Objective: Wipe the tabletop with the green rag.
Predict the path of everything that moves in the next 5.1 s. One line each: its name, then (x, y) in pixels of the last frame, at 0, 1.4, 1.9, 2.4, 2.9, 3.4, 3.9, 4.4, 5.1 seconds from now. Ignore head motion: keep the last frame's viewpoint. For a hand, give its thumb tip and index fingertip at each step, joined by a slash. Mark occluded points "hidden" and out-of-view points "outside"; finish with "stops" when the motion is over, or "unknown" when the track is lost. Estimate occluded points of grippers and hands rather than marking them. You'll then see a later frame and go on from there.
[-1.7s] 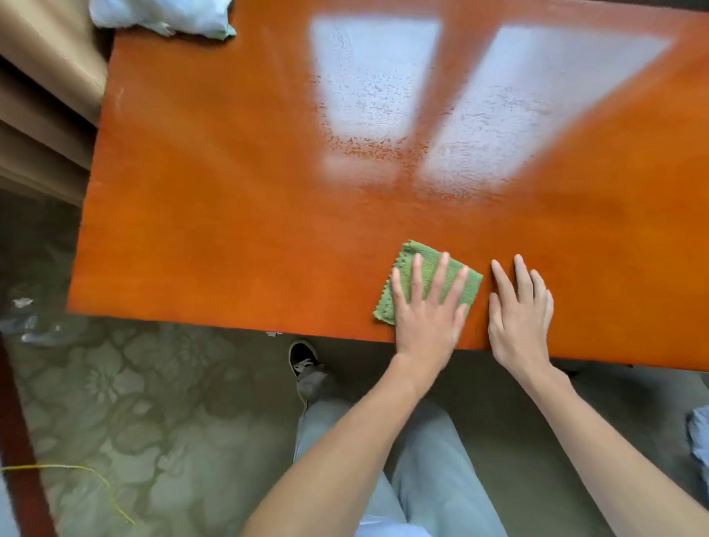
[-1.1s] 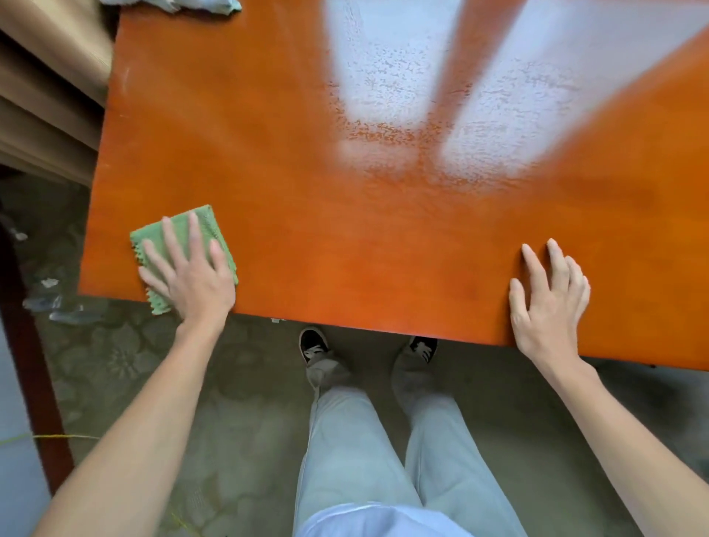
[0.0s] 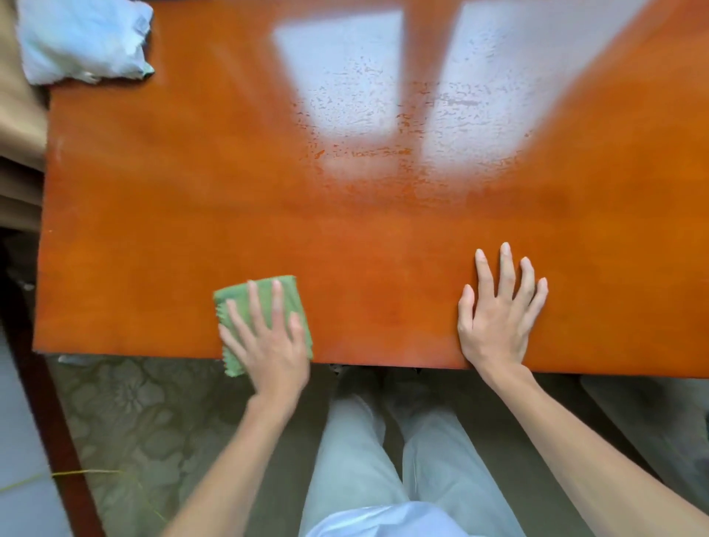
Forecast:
green rag: (264, 323) (474, 232) (493, 336) (442, 212) (546, 348) (585, 199) (610, 333) (647, 158) outside
left hand: (291, 314)/(273, 283) (511, 241)/(505, 207) (526, 335)/(513, 295) (478, 219)/(467, 184) (580, 350)/(567, 308) (624, 211)/(610, 176) (639, 334)/(621, 295) (684, 167)/(671, 130) outside
right hand: (470, 287)/(488, 253) (674, 286)/(687, 253) (667, 288)/(685, 252) (665, 286)/(685, 252) (666, 287)/(680, 252) outside outside outside outside

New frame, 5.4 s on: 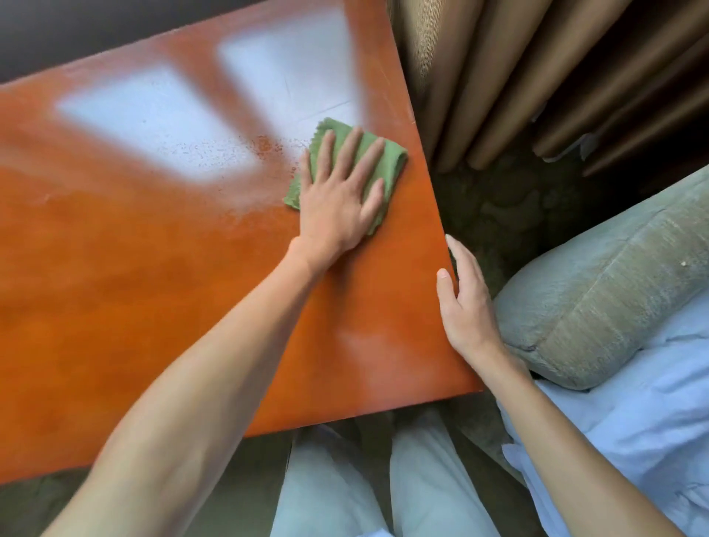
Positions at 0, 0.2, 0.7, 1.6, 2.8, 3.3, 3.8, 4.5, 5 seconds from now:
green rag: (347, 177) (230, 212) (338, 219) (148, 281) (161, 234) outside (44, 258) outside outside
left hand: (378, 185)/(374, 149) (260, 206)/(246, 174) (374, 225)/(367, 186) (177, 272)/(158, 240) (184, 237)/(179, 200) outside (67, 254)/(64, 223) outside outside
right hand: (442, 269)/(449, 236) (429, 252)/(437, 212) (398, 200)/(400, 163) (221, 209)/(218, 173) (225, 205)/(230, 166) (217, 203)/(226, 169) (61, 245)/(51, 211) (33, 252)/(30, 220) (33, 252)/(30, 221)

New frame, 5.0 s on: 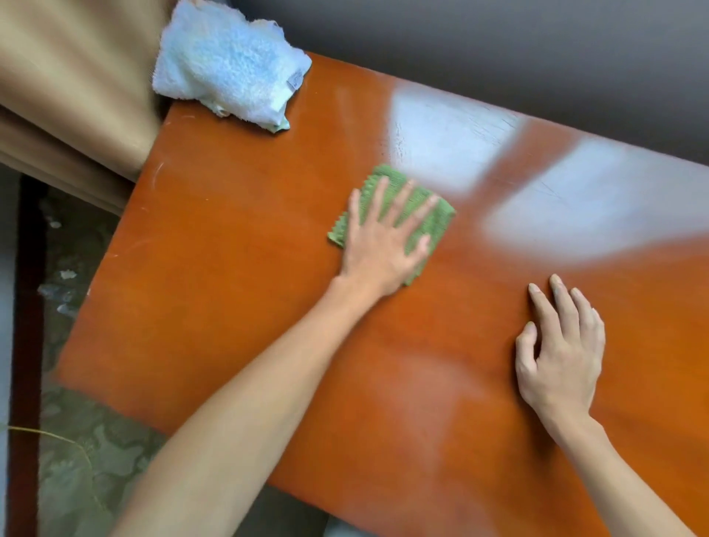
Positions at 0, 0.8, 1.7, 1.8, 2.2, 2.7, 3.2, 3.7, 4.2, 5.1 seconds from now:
green rag: (391, 224) (193, 218) (160, 162) (158, 185) (236, 163) (417, 256) (341, 113) (537, 173) (489, 206) (570, 308)
left hand: (420, 239)/(427, 200) (221, 220)/(219, 186) (181, 158)/(167, 129) (182, 181)/(166, 152) (260, 167)/(258, 134) (447, 282)/(454, 239) (370, 117)/(365, 82) (572, 186)/(576, 145) (519, 221)/(517, 185) (594, 336)/(613, 297)
right hand: (534, 323)/(540, 286) (307, 234)/(316, 197) (307, 230)/(318, 194) (308, 228)/(317, 192) (346, 234)/(343, 195) (496, 241)/(509, 207) (572, 254)/(598, 216) outside outside outside

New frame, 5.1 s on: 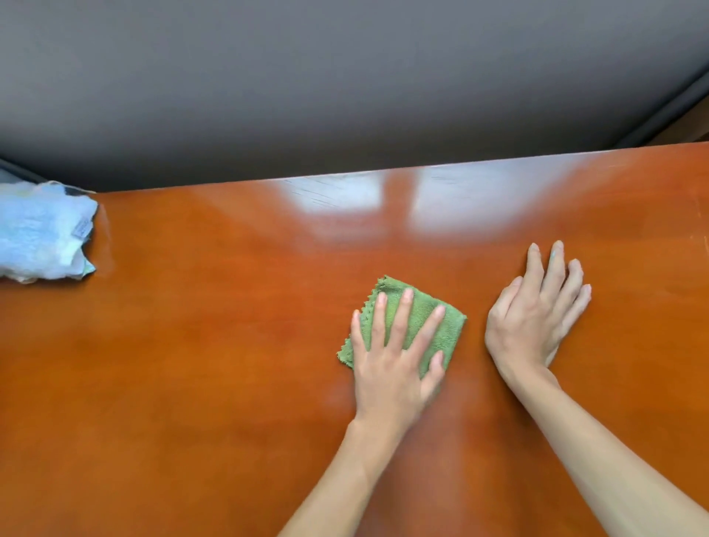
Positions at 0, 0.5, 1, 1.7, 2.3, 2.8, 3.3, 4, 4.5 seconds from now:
green rag: (402, 332) (301, 218) (613, 292) (486, 183) (622, 366) (653, 242) outside outside outside
left hand: (431, 351)/(432, 308) (328, 204)/(308, 177) (655, 312)/(653, 269) (517, 175)/(500, 146) (653, 398)/(673, 352) (700, 255)/(693, 214) outside outside outside
right hand: (523, 282)/(541, 250) (512, 284)/(538, 252) outside outside outside outside outside outside outside

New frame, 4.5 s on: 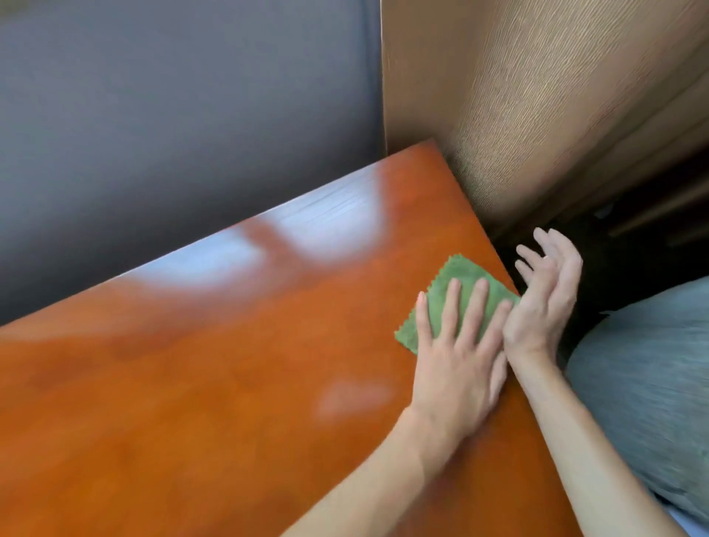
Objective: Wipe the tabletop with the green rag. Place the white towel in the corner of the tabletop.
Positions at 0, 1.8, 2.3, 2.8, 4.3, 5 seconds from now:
green rag: (460, 318) outside hidden hidden outside outside
left hand: (504, 353)/(497, 303) outside unknown
right hand: (548, 262)/(549, 238) outside unknown

